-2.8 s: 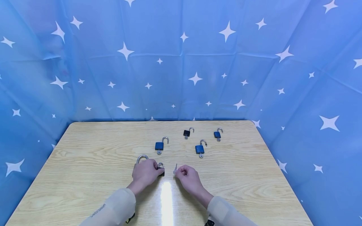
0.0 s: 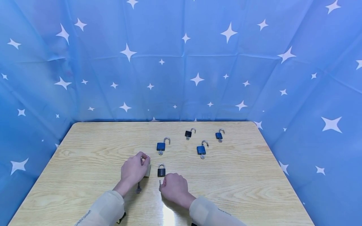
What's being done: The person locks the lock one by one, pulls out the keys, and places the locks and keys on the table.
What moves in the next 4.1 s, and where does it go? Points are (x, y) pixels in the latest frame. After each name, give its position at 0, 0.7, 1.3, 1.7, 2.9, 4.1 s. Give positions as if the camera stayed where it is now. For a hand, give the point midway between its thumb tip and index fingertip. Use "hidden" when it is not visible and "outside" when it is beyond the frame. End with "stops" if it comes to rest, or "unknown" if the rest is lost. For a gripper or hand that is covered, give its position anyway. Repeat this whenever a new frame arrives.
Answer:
left hand: (153, 158) (154, 159) (159, 154) (159, 148) (165, 149) (166, 149)
right hand: (168, 189) (169, 188) (176, 183) (189, 178) (194, 177) (194, 176)

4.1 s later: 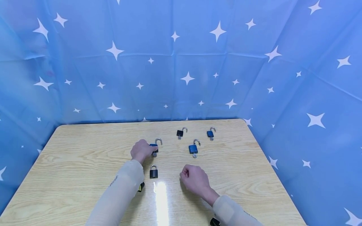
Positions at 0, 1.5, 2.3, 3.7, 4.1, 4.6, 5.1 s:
blue padlock: (154, 148) (162, 156) (167, 162) (169, 165) stops
silver key: (154, 155) (162, 166) (167, 171) (168, 175) (169, 175) stops
left hand: (158, 150) (166, 156) (172, 161) (174, 165) stops
right hand: (186, 176) (184, 166) (183, 150) (174, 151) (173, 152) (172, 154) (172, 155)

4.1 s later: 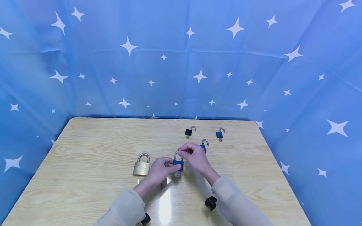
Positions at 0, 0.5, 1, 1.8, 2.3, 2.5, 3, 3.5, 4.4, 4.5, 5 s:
blue padlock: (178, 165) (178, 165) (179, 165) (176, 161) (177, 160) (179, 160) (179, 161) (178, 161) (174, 155) (174, 155) (173, 160)
silver key: (178, 175) (178, 175) (179, 174) (177, 171) (178, 169) (179, 170) (180, 171) (179, 171) (177, 169) (177, 170) (184, 167)
left hand: (184, 167) (183, 166) (183, 167) (181, 163) (183, 162) (184, 161) (184, 163) (183, 162) (180, 156) (179, 155) (177, 163)
right hand: (182, 151) (181, 154) (181, 155) (189, 167) (185, 172) (185, 172) (187, 171) (185, 171) (183, 171) (183, 172) (190, 169)

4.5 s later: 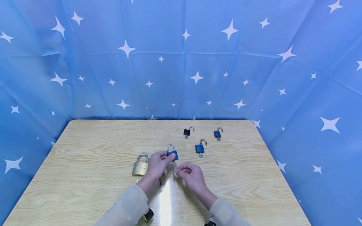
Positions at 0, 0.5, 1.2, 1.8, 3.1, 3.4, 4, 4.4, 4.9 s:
blue padlock: (173, 154) (171, 160) (173, 167) stops
silver key: (175, 169) (182, 166) (183, 166) (181, 168) (175, 181) stops
left hand: (178, 154) (175, 162) (177, 169) (176, 168) (171, 160) (171, 160) (172, 158) (174, 159) (174, 161)
right hand: (181, 171) (189, 168) (189, 167) (189, 172) (184, 184) (185, 182) (200, 152) (206, 148) (204, 151)

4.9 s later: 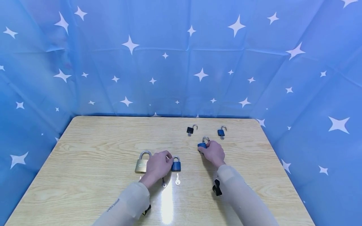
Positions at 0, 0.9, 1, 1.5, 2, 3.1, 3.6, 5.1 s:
blue padlock: (202, 146) (194, 147) (192, 148) (193, 151) hidden (187, 154) (188, 153) (190, 149)
silver key: hidden (196, 155) (194, 156) hidden hidden (187, 162) (189, 161) (189, 157)
left hand: (177, 159) (182, 151) (185, 147) (199, 138) (200, 142) (192, 143) (191, 145) (194, 158)
right hand: (208, 149) (197, 148) (195, 149) (193, 154) (193, 156) (190, 157) (190, 155) (192, 148)

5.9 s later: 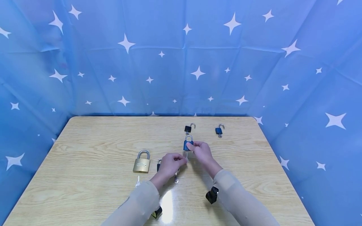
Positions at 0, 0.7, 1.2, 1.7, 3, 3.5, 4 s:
blue padlock: (188, 145) (189, 153) (188, 160) stops
silver key: (187, 157) (183, 164) (183, 165) (185, 167) (190, 175) stops
left hand: (191, 161) (187, 166) (187, 169) (189, 170) (193, 175) (192, 170) (177, 154)
right hand: (193, 143) (193, 153) (193, 161) (195, 163) (205, 153) (206, 151) (203, 141)

